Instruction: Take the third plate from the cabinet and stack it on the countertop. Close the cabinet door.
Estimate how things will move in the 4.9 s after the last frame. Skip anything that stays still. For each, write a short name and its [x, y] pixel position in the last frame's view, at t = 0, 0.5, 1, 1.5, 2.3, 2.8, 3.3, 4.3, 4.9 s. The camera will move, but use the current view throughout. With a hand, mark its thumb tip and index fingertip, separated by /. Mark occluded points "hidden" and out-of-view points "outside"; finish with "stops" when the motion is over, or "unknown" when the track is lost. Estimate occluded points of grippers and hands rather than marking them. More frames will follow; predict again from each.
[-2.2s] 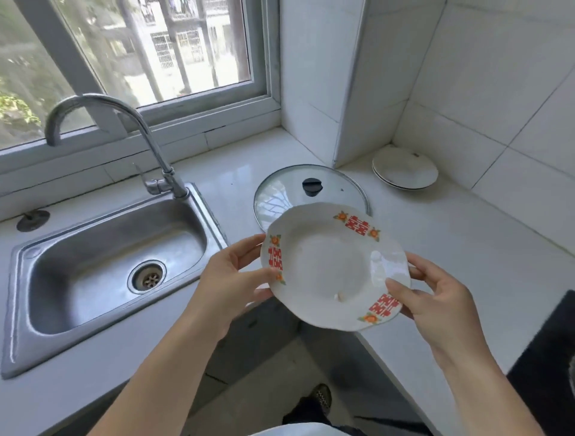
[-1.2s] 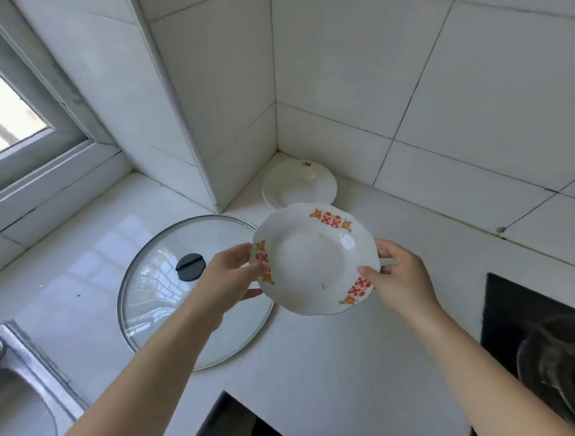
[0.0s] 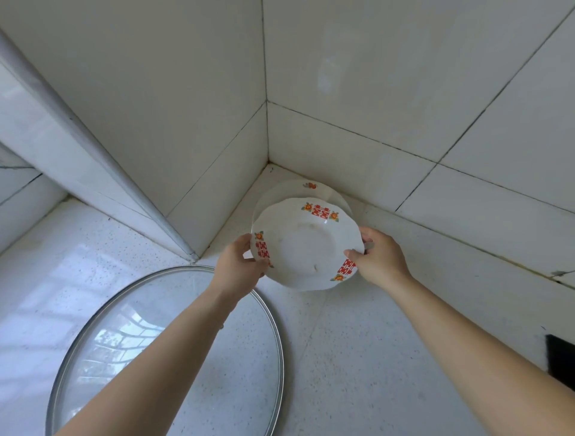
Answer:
white plate with red and orange patterns: [307, 244] [303, 231] [303, 223] [302, 223] [301, 219] [299, 214] [306, 205] [306, 205] hidden
left hand: [263, 261]/[262, 235] [263, 245]/[250, 218] [290, 263]/[294, 248] [292, 280]/[298, 266] [289, 276]/[296, 258] [288, 261]/[291, 243] [297, 297]/[296, 275] unknown
right hand: [349, 250]/[349, 232] [343, 238]/[354, 218] [321, 258]/[321, 239] [326, 274]/[323, 265] [322, 269]/[319, 256] [312, 261]/[309, 244] [325, 322]/[337, 292] unknown

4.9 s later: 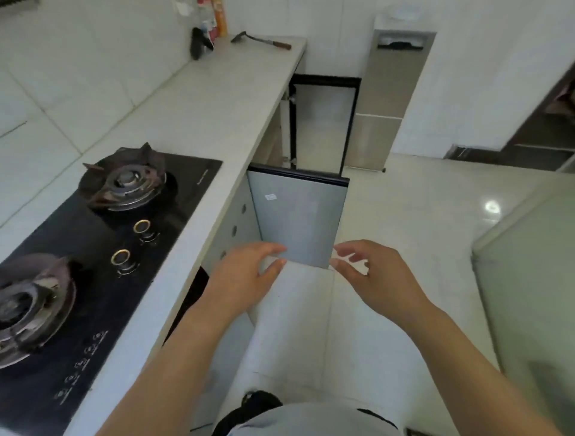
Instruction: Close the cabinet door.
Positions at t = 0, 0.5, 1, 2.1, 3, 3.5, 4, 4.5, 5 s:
gray cabinet door with black frame: [296, 218] [296, 218] [293, 207] [284, 221] [284, 207] [278, 201] [269, 196] [265, 193] [265, 181]
left hand: [282, 257]/[286, 243] [299, 184]/[300, 180] [309, 158]/[310, 154] [330, 166]/[328, 168] [312, 139]/[312, 140] [291, 130]/[295, 129] [285, 124]/[276, 122] [287, 121]/[275, 118] [290, 104]/[279, 102]
right hand: [331, 259]/[331, 248] [325, 192]/[328, 190] [334, 161]/[334, 159] [342, 169]/[340, 170] [329, 134]/[327, 136] [309, 122]/[308, 124] [292, 114]/[292, 115] [286, 108]/[286, 110] [298, 91]/[297, 92]

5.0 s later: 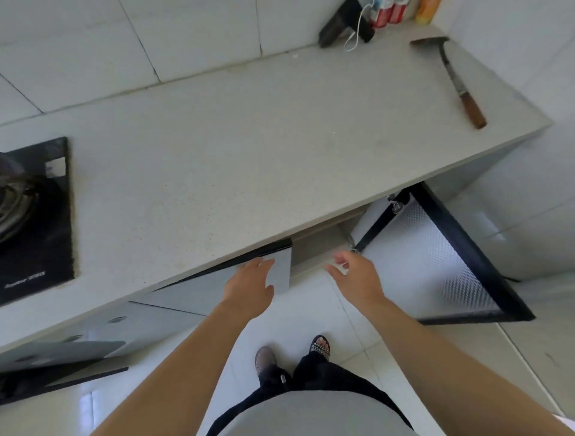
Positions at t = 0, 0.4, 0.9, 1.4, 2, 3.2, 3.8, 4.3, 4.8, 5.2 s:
gray cabinet door with black frame: [431, 265] [431, 265] [412, 263] [397, 259] [401, 262] [372, 244] [353, 256] [356, 251] [354, 245] [353, 239]
left hand: [271, 281]/[272, 253] [356, 273]/[362, 257] [456, 283]/[453, 270] [490, 273]/[485, 263] [488, 257]/[485, 247] [397, 258]/[394, 231] [366, 253]/[366, 236] [362, 269]/[350, 254] [351, 272]/[336, 246] [331, 251]/[325, 246]
right hand: [326, 263]/[332, 256] [412, 297]/[418, 290] [541, 312]/[541, 306] [540, 305]/[536, 302] [525, 313]/[520, 308] [455, 270]/[453, 263] [392, 223]/[381, 217] [382, 227]/[377, 224] [374, 221]/[368, 218] [372, 221]/[371, 216]

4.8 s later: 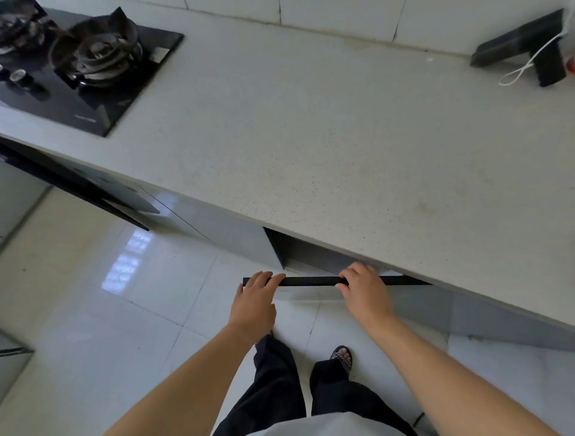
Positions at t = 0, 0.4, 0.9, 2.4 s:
gray cabinet door with black frame: [331, 287] [330, 277] [323, 264] [323, 400]
left hand: [271, 299]/[281, 267] [271, 267]/[277, 259] [274, 248]/[278, 241] [283, 343]/[279, 273]
right hand: [338, 278]/[340, 270] [339, 277]/[345, 272] [335, 275]/[340, 268] [365, 350]/[382, 311]

